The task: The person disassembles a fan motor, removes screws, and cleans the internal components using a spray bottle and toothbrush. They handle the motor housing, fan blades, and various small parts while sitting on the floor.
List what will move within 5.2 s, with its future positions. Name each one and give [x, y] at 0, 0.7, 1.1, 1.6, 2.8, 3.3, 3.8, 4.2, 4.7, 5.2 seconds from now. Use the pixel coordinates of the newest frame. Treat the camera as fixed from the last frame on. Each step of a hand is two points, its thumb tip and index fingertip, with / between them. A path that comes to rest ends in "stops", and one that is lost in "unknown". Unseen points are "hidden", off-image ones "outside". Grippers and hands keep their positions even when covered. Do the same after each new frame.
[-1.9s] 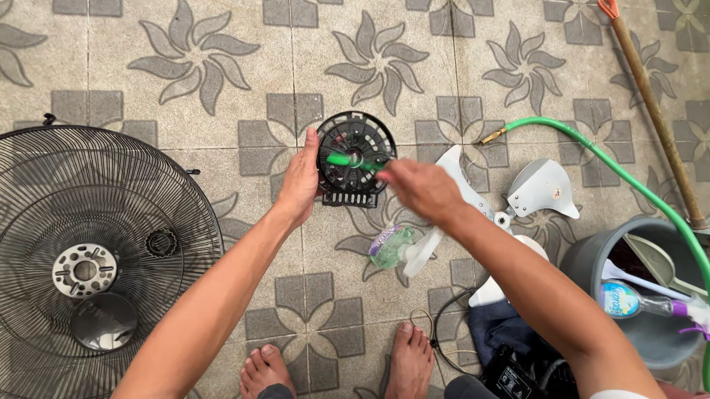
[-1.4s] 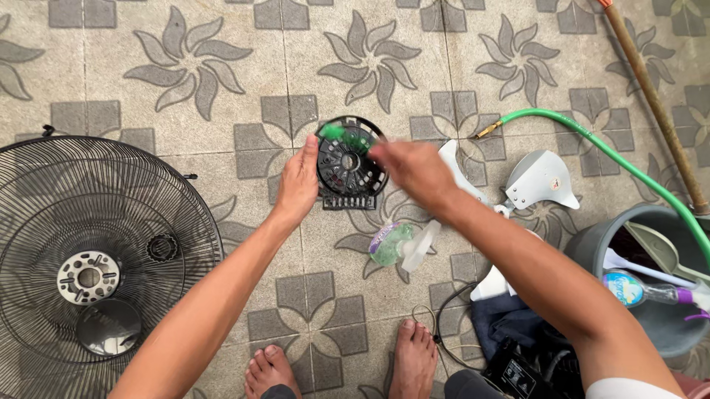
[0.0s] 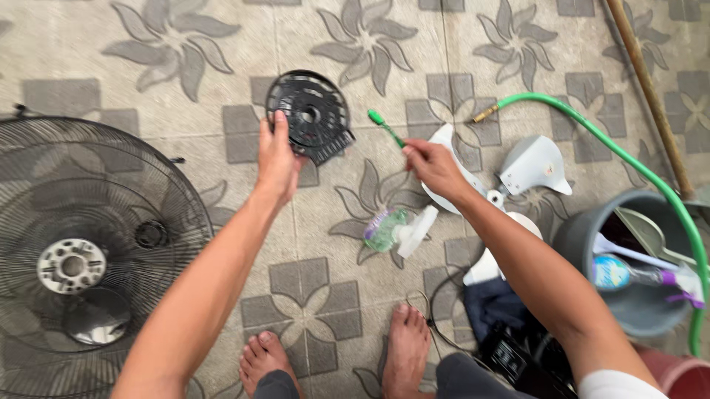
round black plastic motor cover: [308, 115] [325, 125] [330, 119] [320, 120] [333, 134] [337, 142] [319, 136] [307, 114] [328, 133] [323, 126]
green toothbrush: [394, 135] [375, 188] stops
clear green spray bottle with white trigger: [396, 231] [390, 213] [366, 219] [369, 221] [352, 217] [380, 237] [388, 219] [386, 216] [367, 228] [368, 231]
left hand: [277, 113]/[286, 110] [287, 110]/[315, 105] [287, 103]/[317, 98] [266, 103]/[313, 101] [285, 118]/[314, 126] [306, 141]/[325, 137] [311, 146]/[308, 178] [308, 144]/[300, 159] [281, 124]/[314, 122] [274, 119]/[308, 113]
right hand: [401, 155]/[396, 151] [366, 203]/[376, 175] [335, 202]/[342, 211] [340, 204]/[346, 212] [329, 213]/[338, 213] [370, 260]/[363, 208] [381, 248]/[391, 173] [362, 204]/[386, 174] [337, 224]/[345, 219] [345, 226]/[351, 227]

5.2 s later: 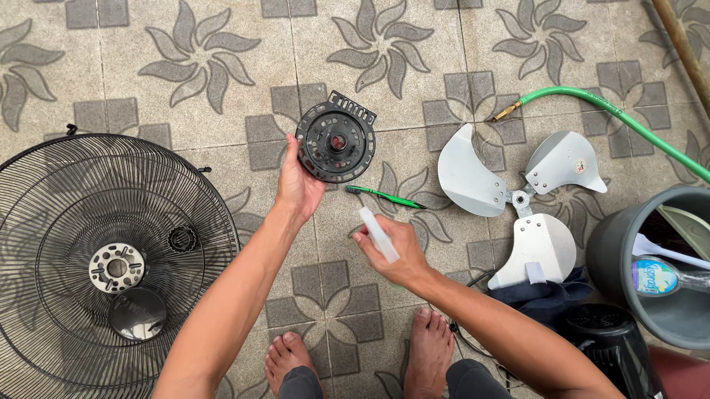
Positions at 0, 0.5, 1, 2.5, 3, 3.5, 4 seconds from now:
round black plastic motor cover: [335, 141] [324, 142] [335, 157] [330, 145] [342, 150] [340, 160] [362, 174]
green toothbrush: [385, 196] [385, 196] [385, 196] [393, 189] [380, 180] [395, 167] [385, 156]
clear green spray bottle with white trigger: [379, 241] [401, 240] [407, 232] [391, 269] stops
left hand: [289, 135]/[321, 128] [274, 135]/[310, 129] [285, 139]/[318, 140] [306, 149]/[305, 135] [316, 152]/[318, 141] [311, 155]/[314, 143] [318, 156]/[327, 149]
right hand: [358, 236]/[364, 237] [376, 226]/[380, 231] [381, 219]/[385, 224] [409, 201]/[406, 187] [399, 186]/[391, 180] [417, 173]/[407, 165] [403, 169]/[394, 159]

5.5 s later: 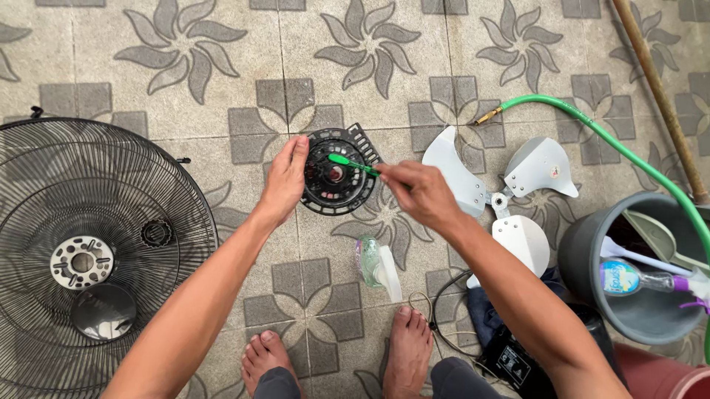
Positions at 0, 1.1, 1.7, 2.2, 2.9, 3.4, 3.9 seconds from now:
round black plastic motor cover: [336, 172] [330, 160] [330, 157] [335, 140] [329, 142] [329, 138] [324, 152]
green toothbrush: [365, 167] [353, 174] [369, 168] [368, 189] [358, 178] stops
left hand: [303, 137]/[310, 137] [300, 144]/[304, 145] [321, 143]/[306, 144] [325, 150]/[309, 149] [320, 147]/[306, 146] [317, 146]/[304, 147] [309, 139]/[298, 141]
right hand: [386, 176]/[377, 168] [380, 178]/[370, 169] [395, 183]/[378, 165] [378, 186]/[364, 199] [366, 185]/[363, 184] stops

